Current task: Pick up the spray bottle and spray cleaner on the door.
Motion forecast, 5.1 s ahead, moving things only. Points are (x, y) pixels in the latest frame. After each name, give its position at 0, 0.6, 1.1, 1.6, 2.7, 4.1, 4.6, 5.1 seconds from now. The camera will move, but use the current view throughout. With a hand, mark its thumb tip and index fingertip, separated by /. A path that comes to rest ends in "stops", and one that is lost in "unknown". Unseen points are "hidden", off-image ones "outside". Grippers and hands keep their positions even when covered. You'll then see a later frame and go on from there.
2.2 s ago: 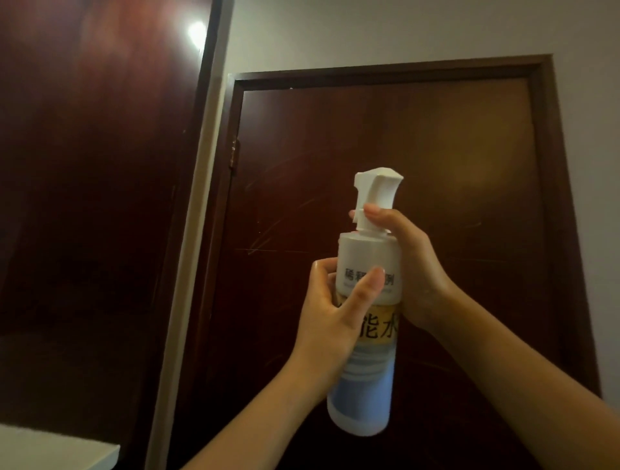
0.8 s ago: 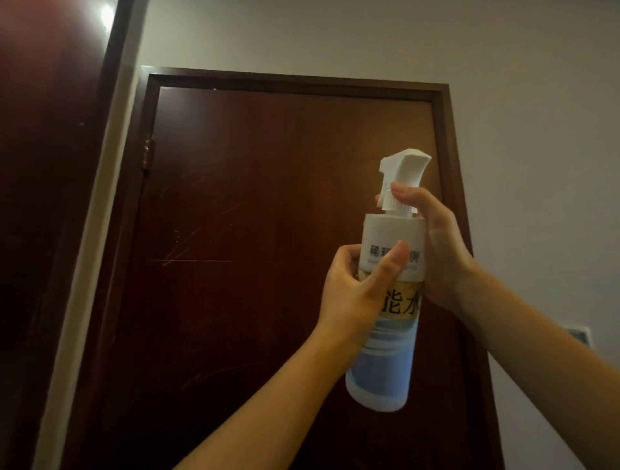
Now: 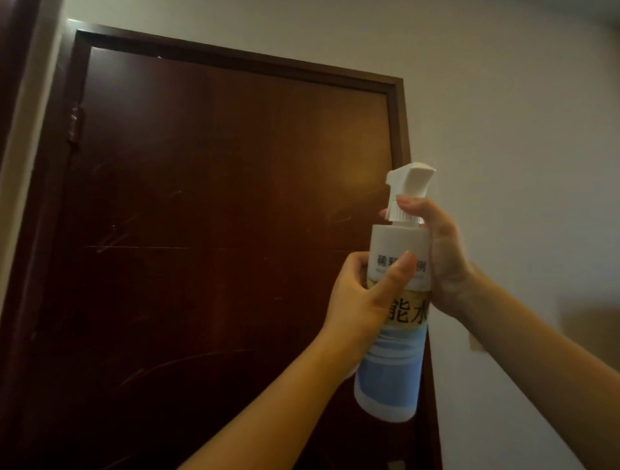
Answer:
white spray bottle with blue label: (398, 296) (403, 342) (414, 438) outside outside outside outside outside
left hand: (419, 262)/(398, 254) (414, 296)/(400, 295) (424, 391)/(403, 376) outside outside outside outside outside
right hand: (397, 207)/(376, 213) (391, 252)/(381, 260) (389, 333)/(380, 332) (398, 413)/(391, 416) outside outside outside outside

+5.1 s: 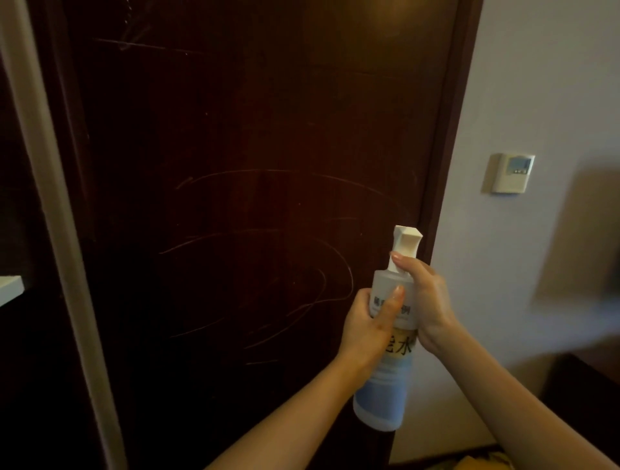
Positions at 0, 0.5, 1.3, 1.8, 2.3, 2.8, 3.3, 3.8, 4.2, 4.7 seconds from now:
white spray bottle with blue label: (390, 332) (357, 365) (325, 418) (278, 436) (218, 464) outside outside outside outside outside
left hand: (406, 288)/(396, 291) (370, 320)/(360, 318) (334, 371)/(329, 365) (282, 383)/(284, 383) (218, 413)/(221, 414) (162, 431)/(175, 426) (189, 432)/(199, 435) (252, 447)/(257, 456) (303, 444)/(305, 449) (329, 444)/(333, 453)
right hand: (383, 256)/(385, 267) (354, 289)/(349, 298) (324, 341)/(317, 345) (270, 355)/(268, 361) (201, 386)/(206, 391) (151, 401)/(153, 404) (179, 407)/(181, 409) (239, 423)/(240, 429) (292, 420)/(292, 421) (322, 420)/(324, 425)

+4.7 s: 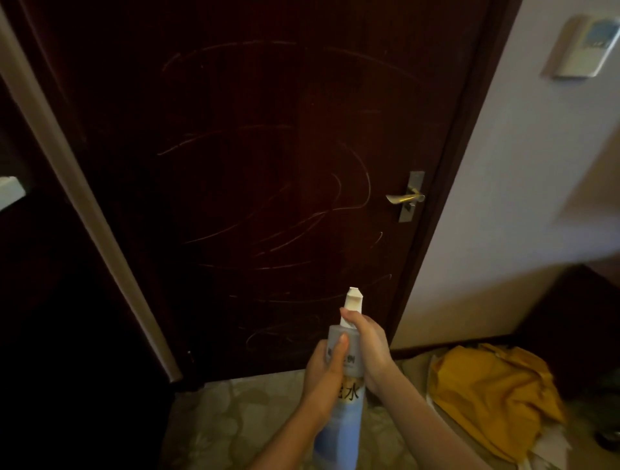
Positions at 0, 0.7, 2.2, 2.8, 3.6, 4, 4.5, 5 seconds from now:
white spray bottle with blue label: (346, 381) (406, 369) (320, 410) (294, 421) (368, 382) (420, 350) (432, 333) (418, 369)
left hand: (345, 333)/(348, 341) (417, 328)/(402, 334) (309, 368)/(311, 373) (280, 377)/(286, 384) (372, 342)/(372, 344) (432, 322)/(424, 310) (445, 314)/(436, 305) (424, 360)/(422, 351)
right hand: (338, 313)/(339, 318) (399, 303)/(389, 306) (299, 348)/(302, 357) (264, 357)/(270, 365) (365, 321)/(365, 322) (429, 295)/(431, 292) (438, 303)/(437, 297) (415, 353)/(421, 345)

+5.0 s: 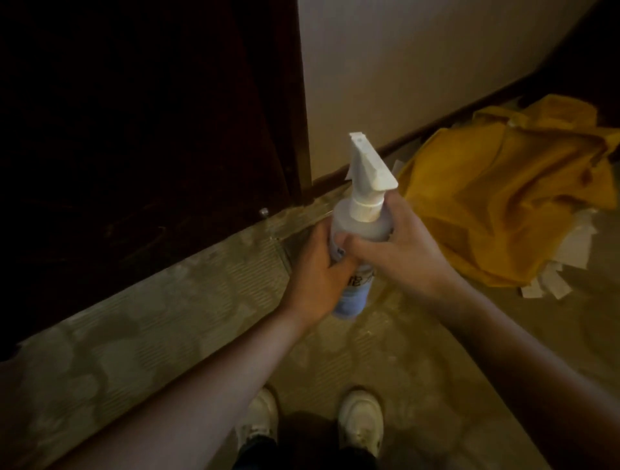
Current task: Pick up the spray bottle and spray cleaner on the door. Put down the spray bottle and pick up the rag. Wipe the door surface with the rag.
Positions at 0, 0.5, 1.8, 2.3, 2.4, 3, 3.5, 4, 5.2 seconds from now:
white spray bottle with blue label: (360, 237) (358, 218) (371, 209) (371, 209) (371, 209) (371, 209) hidden hidden hidden
dark brown folded rag: (297, 248) (297, 248) (297, 248) (306, 254) (307, 254) (271, 219) hidden hidden hidden
left hand: (366, 240)/(357, 212) (357, 241)/(352, 210) (296, 243)/(293, 233) (293, 244)/(284, 228) (293, 243)/(287, 231) (246, 199)/(243, 193) unknown
right hand: (335, 232)/(354, 190) (342, 227)/(353, 199) (341, 264)/(345, 252) (303, 241)/(303, 217) (304, 238)/(304, 217) (286, 198)/(291, 187) unknown

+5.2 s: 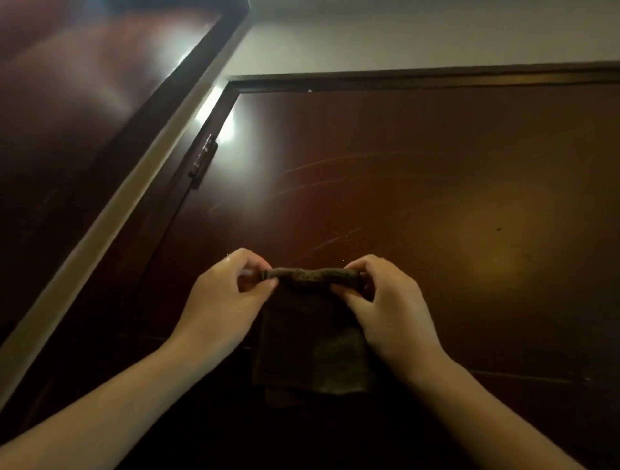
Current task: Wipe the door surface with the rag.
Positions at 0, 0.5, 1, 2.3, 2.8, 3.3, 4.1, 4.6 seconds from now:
dark brown folded rag: (312, 334) (277, 343) (311, 267) (267, 204) (239, 205) (277, 197) (210, 212) (316, 194)
left hand: (275, 278)/(273, 276) (265, 290)/(258, 282) (233, 275)/(242, 240) (229, 270)/(241, 267) (200, 290)/(194, 233) (195, 299)/(195, 238) (191, 288)/(186, 231) (195, 308)/(201, 235)
right hand: (333, 283)/(335, 273) (303, 320)/(290, 303) (302, 260)/(318, 219) (264, 201)/(258, 179) (227, 208)/(225, 185) (262, 196)/(265, 172) (196, 213)/(196, 190) (302, 191)/(307, 169)

